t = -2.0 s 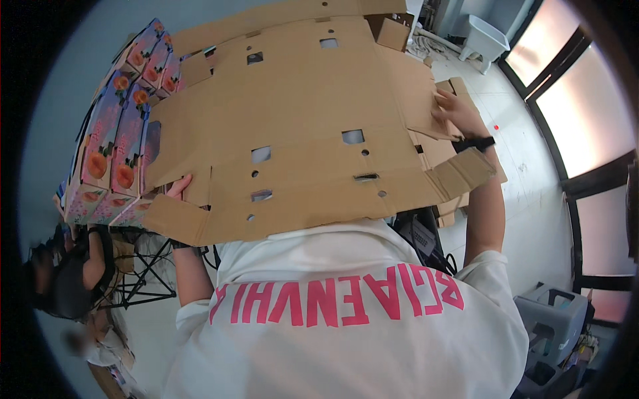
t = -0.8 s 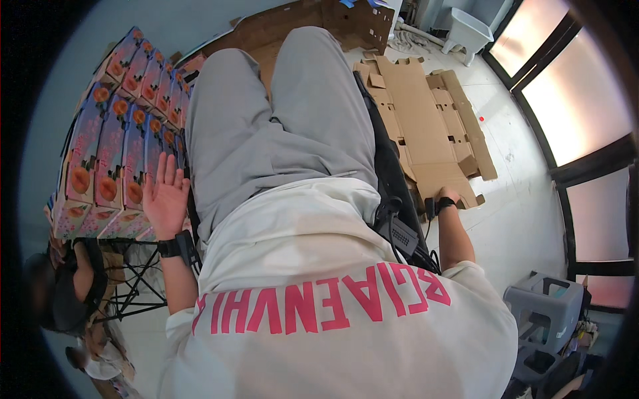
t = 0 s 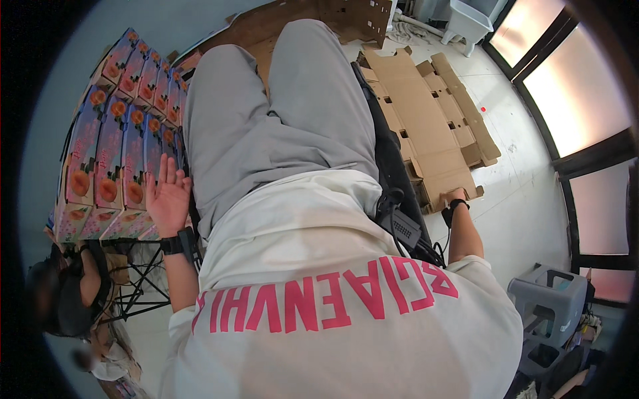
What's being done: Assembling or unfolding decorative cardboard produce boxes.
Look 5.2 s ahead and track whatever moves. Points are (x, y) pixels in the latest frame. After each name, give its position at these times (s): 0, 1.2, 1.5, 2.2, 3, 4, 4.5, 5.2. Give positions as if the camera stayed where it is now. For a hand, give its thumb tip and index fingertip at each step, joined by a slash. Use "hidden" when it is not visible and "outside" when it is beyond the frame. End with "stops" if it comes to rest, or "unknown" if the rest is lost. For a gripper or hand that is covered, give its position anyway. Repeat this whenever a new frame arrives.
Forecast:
pink and blue peach-print box: (83, 155) (83, 155) (84, 152) (197, 123) (260, 122) (248, 123) (246, 118) (255, 103)
left hand: (151, 177)/(166, 155) (52, 166)/(52, 169) (75, 164)/(76, 177) (156, 272)/(124, 200) (212, 210)/(198, 156) (178, 196)/(152, 157) (144, 171)/(128, 165) (145, 184)/(161, 162)
right hand: (440, 191)/(449, 192) (441, 178)/(454, 180) (438, 142)/(447, 140) (436, 104)/(430, 79) (328, 159)/(310, 111) (341, 144)/(327, 90) (367, 145)/(337, 84) (373, 46)/(358, 46)

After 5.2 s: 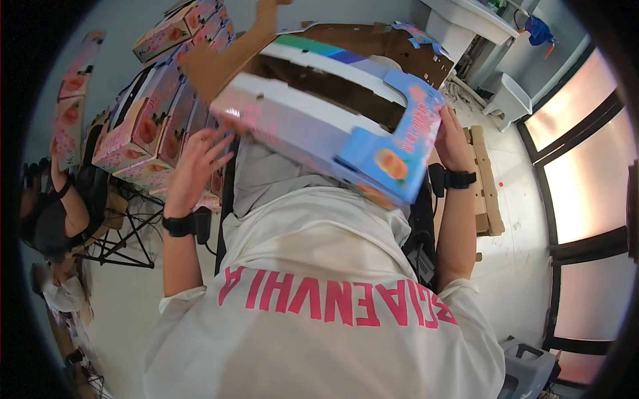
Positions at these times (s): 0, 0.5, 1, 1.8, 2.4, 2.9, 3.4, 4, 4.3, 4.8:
pink and blue peach-print box: (324, 115) (321, 114) (319, 117) (320, 124) (305, 132) (332, 102) (337, 128) (334, 127) (351, 111) (379, 104)
left hand: (198, 141)/(218, 129) (233, 132)/(245, 114) (215, 141)/(239, 115) (236, 162)/(243, 120) (203, 150)/(207, 134) (243, 155)/(237, 142) (235, 154)/(234, 139) (221, 132)/(225, 120) (244, 112)/(251, 108) (267, 141)/(269, 122)
right hand: (440, 106)/(427, 101) (426, 157)/(414, 159) (400, 143)/(389, 115) (499, 185)/(448, 122) (398, 259)/(370, 220) (444, 165)/(450, 111) (464, 131)/(473, 116) (450, 239)/(445, 229) (426, 280)/(398, 205) (433, 154)/(414, 146)

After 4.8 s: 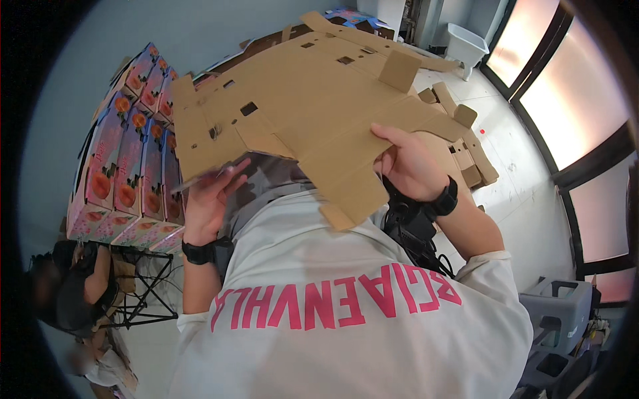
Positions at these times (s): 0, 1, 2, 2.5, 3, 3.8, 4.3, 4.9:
pink and blue peach-print box: (310, 100) (421, 141) (429, 151) (435, 138) stops
pink and blue peach-print box: (102, 160) (102, 160) (102, 160) (102, 160) (99, 161) (235, 149) (267, 145) (271, 147)
left hand: (225, 170)/(223, 153) (210, 172)/(220, 166) (209, 174)/(219, 169) (159, 168)/(160, 161) (97, 169)/(88, 170) (194, 252)/(166, 181) (222, 221)/(210, 170) (237, 212)/(223, 171)
right hand: (377, 126)/(358, 125) (446, 192)/(447, 195) (437, 213)/(451, 214) (434, 220)/(447, 218) (445, 157)/(445, 156) (409, 159)/(412, 108) (364, 189)/(362, 151) (347, 179)/(347, 145)

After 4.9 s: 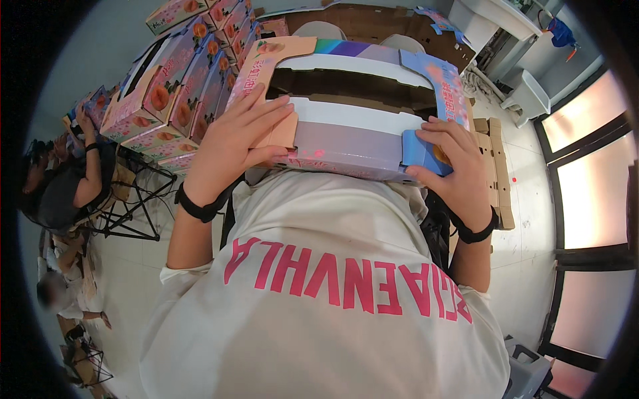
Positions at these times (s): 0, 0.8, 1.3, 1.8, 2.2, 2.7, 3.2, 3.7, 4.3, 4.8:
pink and blue peach-print box: (349, 105) (350, 104) (349, 105) (350, 102) (346, 92) (379, 81) (337, 94) (361, 104) (361, 94) (365, 107)
left hand: (285, 156)/(286, 107) (280, 145)/(278, 98) (280, 146)/(277, 97) (279, 156)/(276, 101) (218, 101)/(202, 100) (306, 179)/(313, 97) (235, 142)/(250, 96) (295, 196)/(290, 110) (290, 179)/(285, 105) (298, 171)/(307, 107)
right hand: (410, 170)/(424, 138) (409, 171)/(425, 140) (412, 168)/(426, 137) (423, 168)/(434, 134) (477, 116)/(466, 102) (491, 125)/(477, 115) (456, 166)/(435, 158) (490, 110)/(494, 94) (492, 107)/(485, 87) (453, 166)/(466, 126)

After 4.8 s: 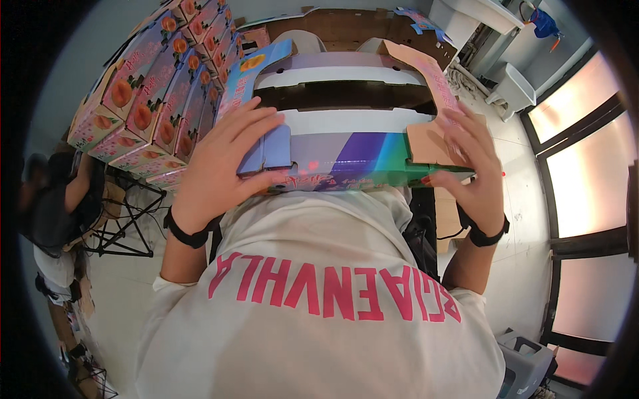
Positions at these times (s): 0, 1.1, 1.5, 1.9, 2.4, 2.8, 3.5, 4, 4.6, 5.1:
pink and blue peach-print box: (341, 115) (337, 115) (339, 115) (338, 117) (343, 84) (343, 103) (348, 106) (459, 111) (451, 169) (455, 159)
left hand: (277, 185)/(281, 121) (281, 172)/(276, 115) (278, 163)/(274, 111) (257, 154)/(239, 98) (174, 117)/(173, 112) (205, 132)/(214, 129) (194, 132)/(213, 126) (205, 123)/(231, 115) stops
right hand: (433, 169)/(444, 127) (413, 172)/(425, 135) unknown

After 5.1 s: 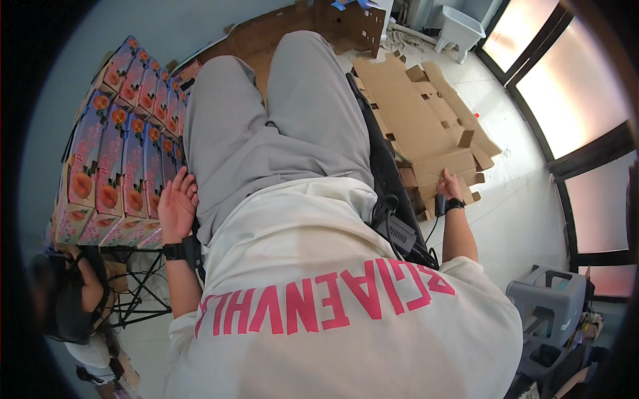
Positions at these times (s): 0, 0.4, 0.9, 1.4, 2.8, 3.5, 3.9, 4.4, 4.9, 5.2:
pink and blue peach-print box: (414, 120) (415, 126) (420, 130) (419, 126) (409, 95) stops
pink and blue peach-print box: (84, 162) (84, 162) (84, 162) (84, 162) (84, 162) (101, 150) (236, 130) (250, 130) stops
left hand: (167, 182)/(182, 167) (166, 181)/(181, 166) (167, 180)/(181, 166) (166, 182)/(180, 167) (81, 176)/(77, 174) (86, 207)/(70, 185) (187, 237)/(168, 176) (212, 211)/(195, 162) (217, 204)/(196, 160) (196, 196)/(171, 158)
right hand: (448, 167)/(445, 170) (451, 175)/(450, 179) (445, 194)/(446, 197) (448, 181)/(450, 185) (439, 52)/(420, 50) (307, 114)/(297, 90) (329, 125)/(302, 66) (331, 155)/(308, 112) (333, 149)/(317, 106) (334, 146)/(317, 103)

